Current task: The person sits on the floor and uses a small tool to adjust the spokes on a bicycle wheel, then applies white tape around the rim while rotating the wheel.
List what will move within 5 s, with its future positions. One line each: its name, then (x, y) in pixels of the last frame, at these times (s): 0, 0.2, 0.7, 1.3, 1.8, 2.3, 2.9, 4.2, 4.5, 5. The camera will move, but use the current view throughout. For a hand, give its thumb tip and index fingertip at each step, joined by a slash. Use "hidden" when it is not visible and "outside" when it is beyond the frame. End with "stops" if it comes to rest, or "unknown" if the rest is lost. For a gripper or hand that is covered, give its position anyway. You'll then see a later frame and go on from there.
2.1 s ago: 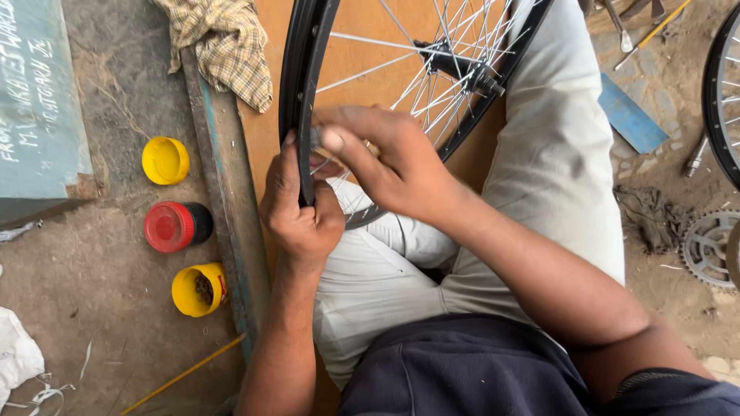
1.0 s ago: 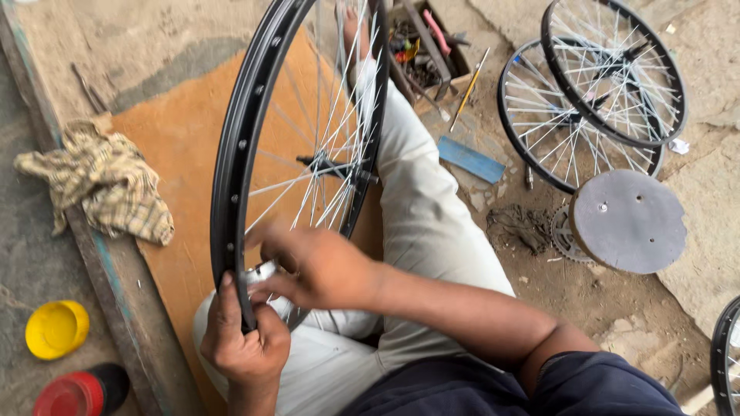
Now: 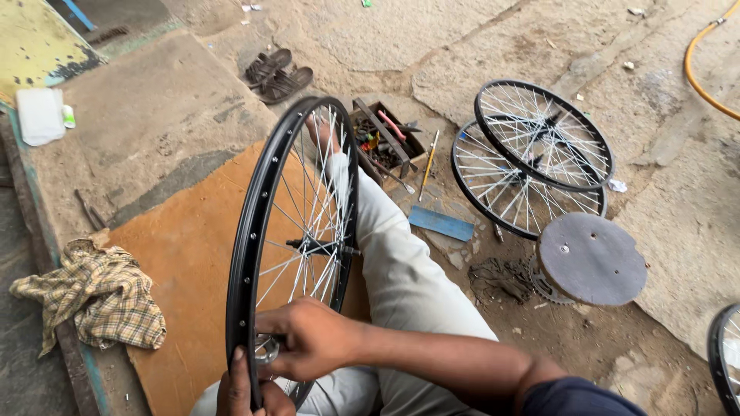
black-rimmed spoked bicycle wheel: (301, 245) (309, 247) (309, 243) (295, 240) (289, 242) (307, 249) (286, 261) (295, 288) (282, 280) (279, 282)
round silver spoke wrench: (266, 347) (270, 349) (267, 339) (263, 335) (255, 339) (276, 336) (273, 337) (258, 364) (260, 355) (259, 344)
left hand: (260, 390)/(236, 361) (257, 362)/(268, 343) (258, 362)/(240, 339) (261, 353)/(249, 318) (256, 360)/(245, 319) (267, 378)/(249, 334) (266, 391)/(239, 354) (260, 383)/(240, 356) (239, 403)/(227, 365) (242, 403)/(226, 368)
right hand: (273, 369)/(261, 341) (276, 358)/(264, 334) (280, 353)/(283, 345) (261, 352)/(242, 324) (263, 350)/(260, 335) (273, 357)/(262, 343) (273, 361)/(267, 349) (249, 377)/(241, 358) (266, 373)/(262, 357) (267, 339)/(254, 339)

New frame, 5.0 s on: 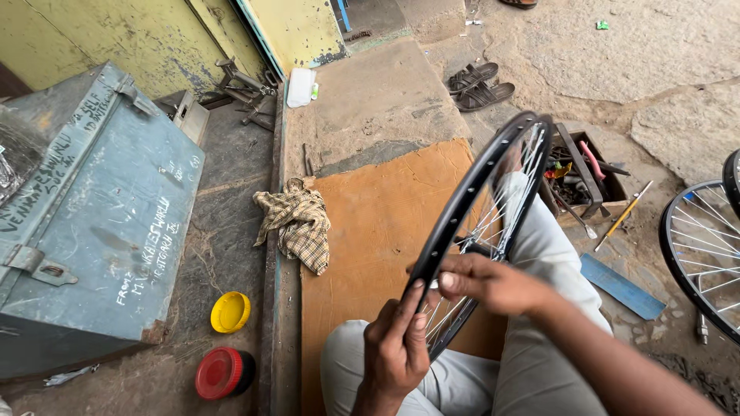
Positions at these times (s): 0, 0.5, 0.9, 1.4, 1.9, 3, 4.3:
black-rimmed spoked bicycle wheel: (480, 237) (489, 232) (487, 226) (478, 224) (467, 221) (474, 239) (490, 226)
round silver spoke wrench: (435, 283) (446, 282) (448, 276) (436, 270) (443, 271) (427, 274) (457, 291)
left hand: (418, 313)/(417, 282) (431, 302)/(433, 274) (426, 302)/(426, 271) (414, 302)/(415, 272) (423, 294)/(418, 262) (406, 305)/(404, 275) (438, 322)/(436, 289)
right hand: (444, 281)/(431, 279) (436, 294)/(439, 274) (435, 280)/(442, 267) (421, 283)/(428, 266) (435, 285)/(436, 262) (416, 290)/(418, 277) (435, 297)/(443, 279)

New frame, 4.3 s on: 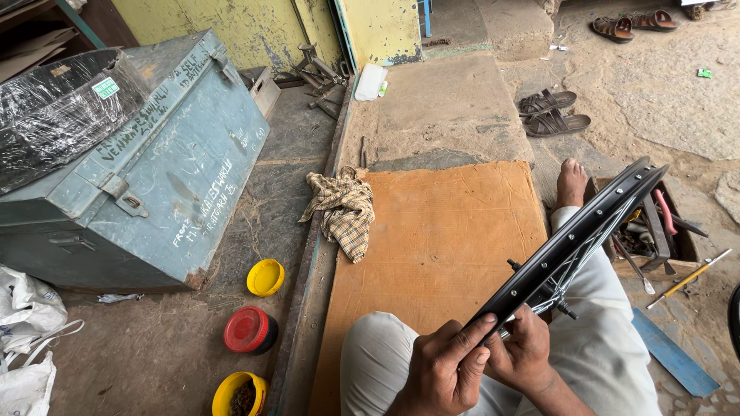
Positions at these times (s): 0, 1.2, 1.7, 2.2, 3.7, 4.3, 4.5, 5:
black-rimmed spoked bicycle wheel: (562, 263) (530, 258) (529, 259) (526, 258) (519, 265) stops
round silver spoke wrench: (506, 322) (466, 274) (447, 261) (442, 255) (434, 265) (429, 258) (443, 255) (429, 262)
left hand: (485, 348)/(489, 314) (449, 290)/(455, 261) (414, 283)/(420, 256) (420, 287)/(417, 252) (420, 291)/(428, 245) (413, 285)/(415, 245) (409, 284)/(407, 244) (414, 287)/(414, 249)
right hand: (481, 323)/(494, 306) (464, 284)/(458, 286) (441, 272)/(430, 252) (439, 257)/(445, 246) (428, 271)/(426, 254) (427, 265)/(428, 239) (439, 270)/(443, 241) (427, 270)/(427, 248)

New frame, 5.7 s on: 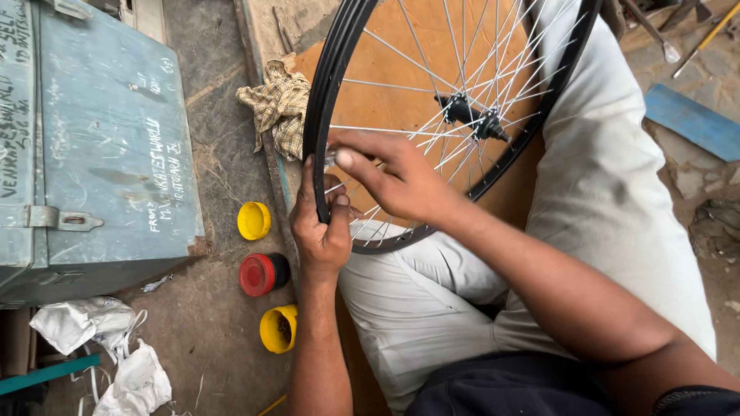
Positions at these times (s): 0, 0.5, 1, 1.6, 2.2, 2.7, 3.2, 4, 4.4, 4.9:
black-rimmed spoked bicycle wheel: (458, 111) (446, 103) (464, 107) (485, 101) (481, 107) (471, 118) (466, 115) (450, 111) (441, 132) (442, 129)
round silver spoke wrench: (332, 157) (336, 167) (357, 164) (400, 182) (399, 166) (400, 168) (395, 163) (378, 128) (379, 150) (375, 148)
left hand: (340, 198)/(312, 157) (340, 199)/(312, 160) (354, 202)/(334, 166) (385, 211)/(375, 174) (382, 210)/(374, 161) (387, 212)/(376, 165) (379, 208)/(366, 159) (377, 206)/(347, 172) (361, 196)/(337, 156) (349, 192)/(338, 152)
right hand: (344, 159)/(334, 137) (340, 180)/(328, 142) (360, 165)/(359, 160) (388, 195)/(381, 162) (388, 172)/(394, 158) (403, 174)/(386, 169) (390, 178)/(387, 157) (386, 131)/(380, 120) (391, 151)/(382, 137) (367, 155)/(366, 128)

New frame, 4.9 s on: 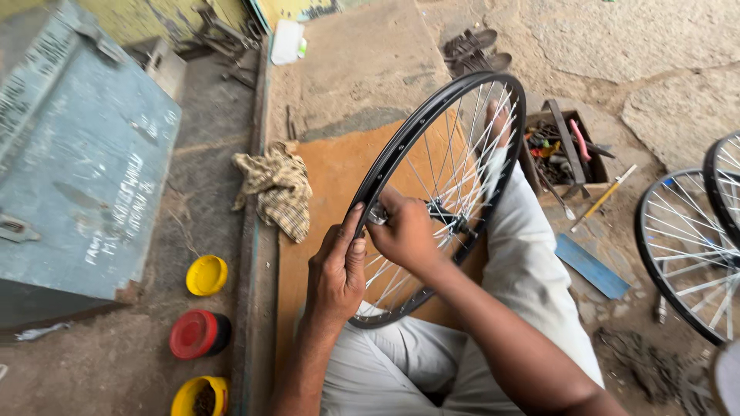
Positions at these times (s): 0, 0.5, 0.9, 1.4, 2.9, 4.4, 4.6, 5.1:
black-rimmed spoked bicycle wheel: (442, 208) (438, 214) (452, 213) (472, 201) (461, 199) (442, 215) (441, 208) (432, 215)
round silver spoke wrench: (377, 214) (381, 215) (414, 213) (440, 214) (383, 206) (393, 200) (387, 188) (386, 189)
left hand: (359, 238)/(358, 206) (360, 239)/(360, 207) (397, 243)/(392, 207) (420, 240)/(414, 205) (366, 233)/(365, 201) (372, 226)/(373, 190) (369, 218)/(367, 185) (373, 218)/(368, 186)
right hand: (369, 218)/(374, 197) (375, 235)/(377, 210) (411, 205)/(425, 200) (423, 206)/(421, 193) (377, 227)/(371, 215) (394, 208)/(379, 194) (372, 209)/(371, 200) (372, 202)/(370, 190)

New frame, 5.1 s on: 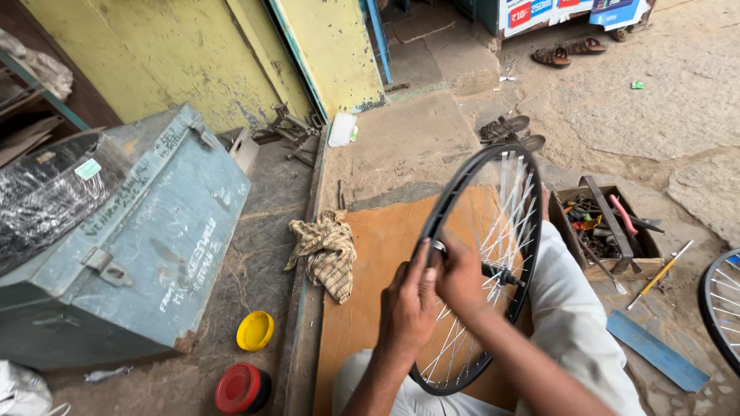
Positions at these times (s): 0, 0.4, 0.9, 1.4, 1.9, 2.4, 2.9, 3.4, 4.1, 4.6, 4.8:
black-rimmed spoked bicycle wheel: (483, 270) (497, 261) (502, 269) (505, 265) (505, 269) (491, 269) (486, 268) (482, 268) (518, 254) (516, 264) (514, 263)
round silver spoke wrench: (439, 246) (429, 262) (418, 264) (425, 265) (429, 265) (427, 250) (425, 260) (446, 251) (455, 263) (460, 255) (454, 257)
left hand: (428, 270)/(424, 241) (411, 286)/(414, 257) (403, 296)/(403, 267) (402, 294)/(400, 263) (409, 291)/(404, 259) (400, 286)/(397, 256) (396, 287)/(391, 254) (426, 301)/(427, 281) (426, 308)/(419, 274) (436, 293)/(436, 265) (435, 292)/(434, 264)
right hand: (426, 257)/(425, 247) (433, 270)/(423, 256) (411, 282)/(409, 259) (424, 276)/(418, 269) (425, 264)/(437, 255) (423, 289)/(417, 291) (419, 267)/(431, 240) (437, 262)/(454, 242) (450, 274)/(448, 249) (457, 266)/(452, 269) (452, 269)/(449, 259)

